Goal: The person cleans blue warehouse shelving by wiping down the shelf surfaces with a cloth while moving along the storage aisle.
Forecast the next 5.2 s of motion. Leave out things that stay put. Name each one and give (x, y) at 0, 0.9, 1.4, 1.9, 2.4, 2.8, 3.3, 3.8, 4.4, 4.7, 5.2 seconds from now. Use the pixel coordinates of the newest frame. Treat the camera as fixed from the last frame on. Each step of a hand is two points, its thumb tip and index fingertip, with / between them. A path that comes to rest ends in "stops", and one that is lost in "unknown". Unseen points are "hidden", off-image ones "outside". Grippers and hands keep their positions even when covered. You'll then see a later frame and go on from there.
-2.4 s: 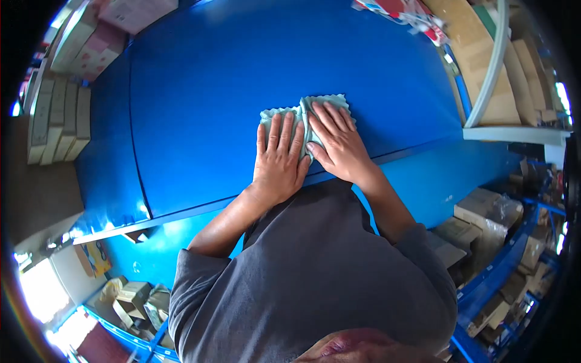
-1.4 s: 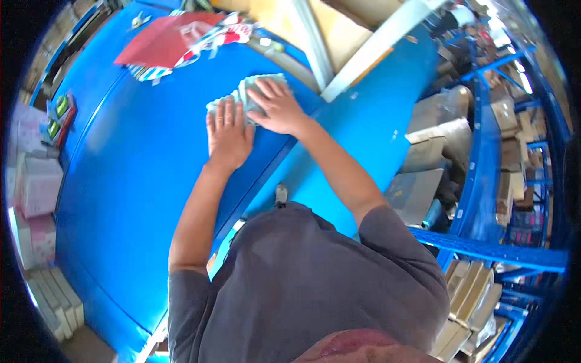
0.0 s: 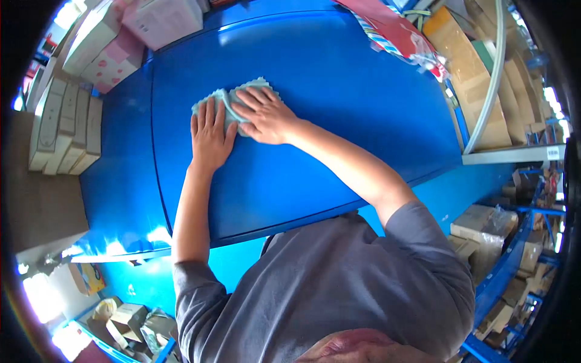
light green cleaning cloth: (234, 108) (239, 111) (307, 136) (320, 70) (320, 54) (330, 83) (354, 146) (364, 129) (375, 80) (372, 62) (366, 81)
left hand: (233, 124)/(222, 102) (237, 127)/(224, 108) (310, 163)/(302, 135) (320, 87)/(316, 66) (318, 70)/(315, 51) (325, 100)/(320, 77) (347, 174)/(347, 146) (362, 152)/(362, 125) (372, 93)/(372, 73) (369, 72)/(365, 55) (363, 92)/(356, 71)
right hand: (241, 124)/(233, 102) (245, 117)/(240, 94) (312, 150)/(306, 125) (321, 79)/(319, 60) (321, 62)/(321, 46) (327, 90)/(328, 69) (353, 162)/(354, 136) (364, 144)/(367, 120) (373, 89)/(378, 74) (371, 68)/(375, 56) (368, 87)/(374, 72)

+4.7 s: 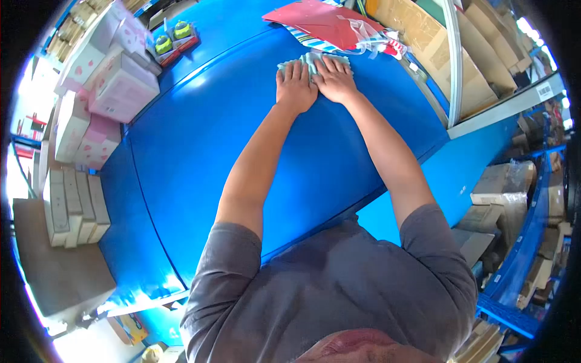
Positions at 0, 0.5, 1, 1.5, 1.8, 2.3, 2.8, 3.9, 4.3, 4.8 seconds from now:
light green cleaning cloth: (313, 70) (310, 93) (321, 171) (277, 222) (226, 241) (225, 238) (287, 204) (398, 105) (391, 105) (313, 116)
left hand: (313, 82)/(304, 65) (309, 106)/(296, 88) (316, 194)/(308, 166) (283, 248)/(267, 222) (230, 260)/(211, 244) (229, 260)/(210, 244) (291, 226)/(276, 201) (397, 120)/(394, 98) (461, 184)/(477, 161) (390, 274)/(393, 278)
right hand: (315, 76)/(316, 61) (315, 98)/(319, 79) (330, 180)/(329, 152) (287, 238)/(277, 211) (236, 256)/(220, 232) (234, 257)/(217, 236) (298, 227)/(288, 202) (400, 108)/(401, 91) (393, 108)/(395, 91) (311, 126)/(308, 104)

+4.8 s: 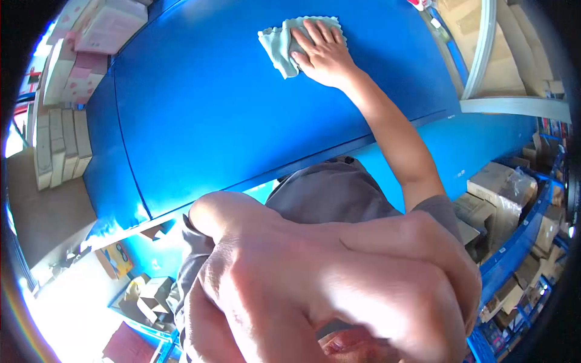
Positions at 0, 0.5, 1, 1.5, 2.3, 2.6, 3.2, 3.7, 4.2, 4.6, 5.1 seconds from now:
light green cleaning cloth: (300, 44) (285, 28) (296, 73) (298, 73) (277, 16) (290, 49) (316, 110) (296, 30) (296, 5) (304, 29) (332, 99)
left hand: (277, 276)/(264, 292) (162, 250)/(157, 248) (127, 221)/(127, 204) (307, 121)/(318, 83) (284, 50)/(269, 27) (296, 95)/(282, 63) (315, 137)/(313, 104) (296, 44)/(292, 22) unknown
right hand: (295, 53)/(296, 30) (285, 35)/(285, 15) (297, 84)/(293, 59) (297, 94)/(291, 67) (272, 27)/(270, 6) (288, 64)/(284, 39) (317, 126)/(315, 93) (298, 39)/(294, 18) (295, 7)/outside (305, 36)/(302, 16) (334, 118)/(334, 87)

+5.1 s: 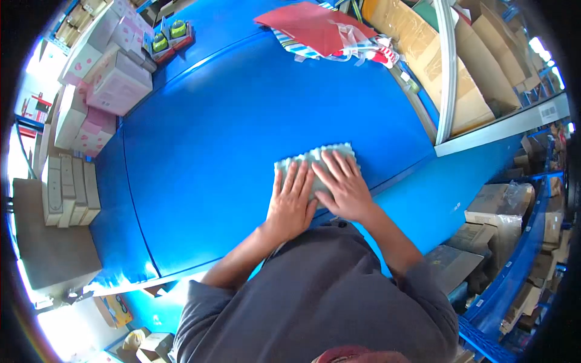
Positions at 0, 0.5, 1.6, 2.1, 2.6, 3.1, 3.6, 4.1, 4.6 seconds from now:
light green cleaning cloth: (315, 174) (320, 127) (327, 170) (346, 225) (401, 282) (424, 280) (454, 256) (481, 273) (501, 305)
left hand: (315, 200)/(311, 171) (320, 150)/(319, 124) (313, 190)/(318, 171) (338, 240)/(352, 227) (387, 287)/(403, 269) (433, 267)/(433, 267) (462, 253)/(460, 252) (489, 262)/(490, 264) (507, 289)/(507, 295)
right hand: (318, 191)/(316, 164) (322, 140)/(321, 116) (322, 183)/(324, 169) (353, 230)/(351, 227) (411, 274)/(407, 272) (425, 288)/(426, 277) (444, 269)/(455, 262) (472, 287)/(476, 283) (492, 308)/(495, 308)

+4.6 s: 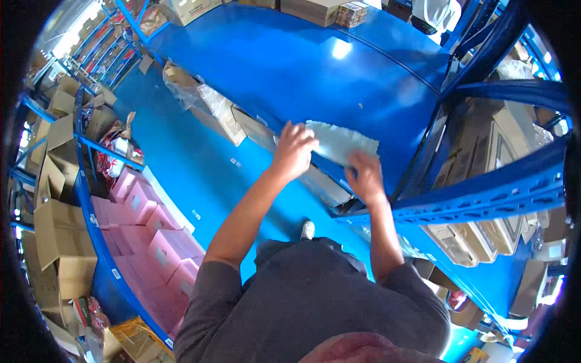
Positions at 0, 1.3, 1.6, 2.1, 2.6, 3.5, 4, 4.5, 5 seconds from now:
light green cleaning cloth: (340, 144) (293, 101) (295, 83) (302, 56) (311, 40) (255, 65) (224, 64) (239, 47) (268, 31)
left hand: (304, 149)/(316, 142) (285, 110)/(293, 92) (286, 90)/(293, 75) (295, 61)/(300, 51) (302, 45)/(306, 37) (246, 71)/(255, 60) (216, 73)/(224, 60) (231, 54)/(239, 44) (261, 35)/(269, 28)
right hand: (350, 170)/(349, 156) (290, 113)/(301, 99) (291, 94)/(300, 80) (299, 62)/(307, 53) (305, 44)/(313, 36) (249, 71)/(261, 61) (219, 71)/(229, 60) (230, 53)/(240, 45) (260, 33)/(270, 30)

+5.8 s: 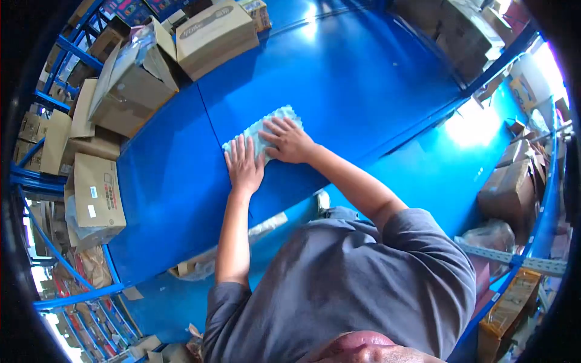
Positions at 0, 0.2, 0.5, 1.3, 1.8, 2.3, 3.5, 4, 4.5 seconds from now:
light green cleaning cloth: (262, 138) (274, 155) (282, 167) (417, 104) (447, 85) (411, 64) (320, 128) (306, 125) (274, 181)
right hand: (266, 150)/(261, 132) (278, 169)/(273, 149) (285, 181)/(279, 161) (421, 115)/(418, 100) (449, 92)/(449, 81) (414, 69)/(411, 58) (327, 142)/(314, 126) (314, 134)/(301, 117) (287, 192)/(270, 176)

